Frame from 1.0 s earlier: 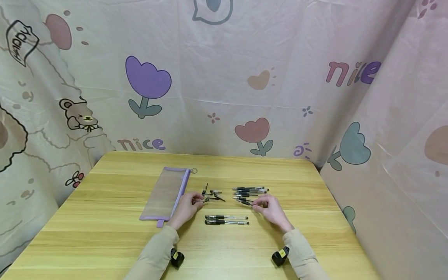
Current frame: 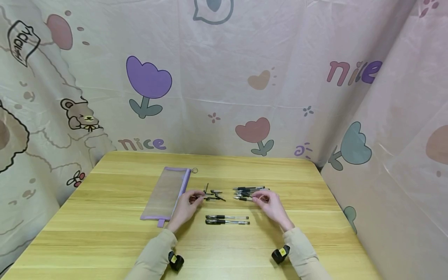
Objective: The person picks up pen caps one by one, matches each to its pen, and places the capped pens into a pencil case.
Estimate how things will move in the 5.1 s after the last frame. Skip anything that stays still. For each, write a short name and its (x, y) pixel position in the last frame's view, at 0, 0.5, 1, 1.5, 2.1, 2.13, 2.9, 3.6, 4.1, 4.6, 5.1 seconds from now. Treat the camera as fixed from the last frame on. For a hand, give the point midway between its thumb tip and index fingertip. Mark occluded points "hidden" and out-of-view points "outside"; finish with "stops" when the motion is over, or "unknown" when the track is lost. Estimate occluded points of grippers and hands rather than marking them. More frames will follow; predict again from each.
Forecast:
clear gel pen with black grip: (251, 200) (250, 200) (247, 203) (244, 204) (243, 205) (243, 204) (241, 205) (238, 206) (236, 206) stops
pen cap with black clip: (206, 198) (209, 200) (214, 202) (216, 203) (218, 203) (218, 203) (220, 204) (219, 205) (218, 206) stops
left hand: (198, 199) (202, 202) (207, 204) (210, 204) (212, 205) (212, 205) (214, 206) (214, 207) stops
right hand: (248, 200) (243, 203) (238, 206) (237, 207) (235, 207) (235, 207) (233, 208) (232, 209) stops

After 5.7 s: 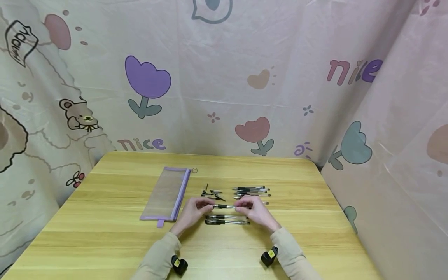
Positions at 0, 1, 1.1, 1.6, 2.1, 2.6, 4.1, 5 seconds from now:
right hand: (230, 211) (239, 213) (239, 214) (240, 216) (241, 217) (241, 217) (249, 203) (253, 203)

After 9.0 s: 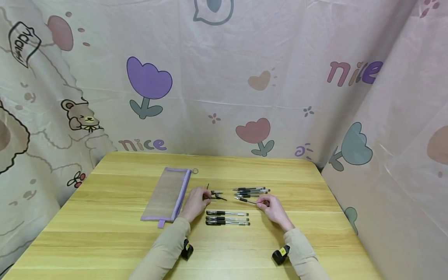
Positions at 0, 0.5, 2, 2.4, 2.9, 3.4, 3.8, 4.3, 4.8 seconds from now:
clear gel pen with black grip: (252, 202) (252, 202) (252, 199) (249, 198) (245, 201) stops
right hand: (254, 207) (253, 207) (252, 203) (249, 202) (246, 204) stops

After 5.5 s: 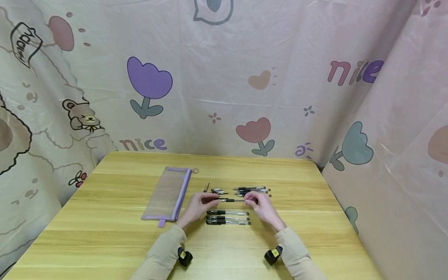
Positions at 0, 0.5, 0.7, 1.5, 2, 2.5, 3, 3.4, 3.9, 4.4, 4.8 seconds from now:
clear gel pen with black grip: (241, 201) (238, 201) (237, 201) (235, 202) (231, 203) (230, 202) (229, 201) (230, 202) (231, 206) stops
pen cap with black clip: (220, 200) (219, 200) (218, 200) (217, 202) (214, 201) (212, 200) (211, 199) (212, 200) (213, 204) stops
left hand: (214, 201) (212, 202) (212, 203) (211, 205) (208, 203) (206, 203) (205, 201) (206, 204) (205, 206) stops

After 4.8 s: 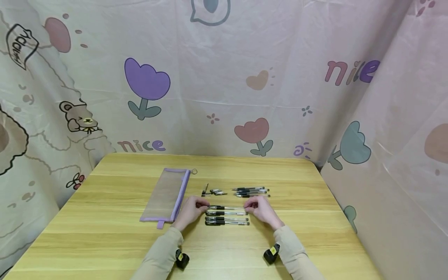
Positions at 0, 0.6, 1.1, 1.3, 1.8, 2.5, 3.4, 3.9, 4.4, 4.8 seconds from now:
right hand: (240, 211) (241, 209) (247, 201) stops

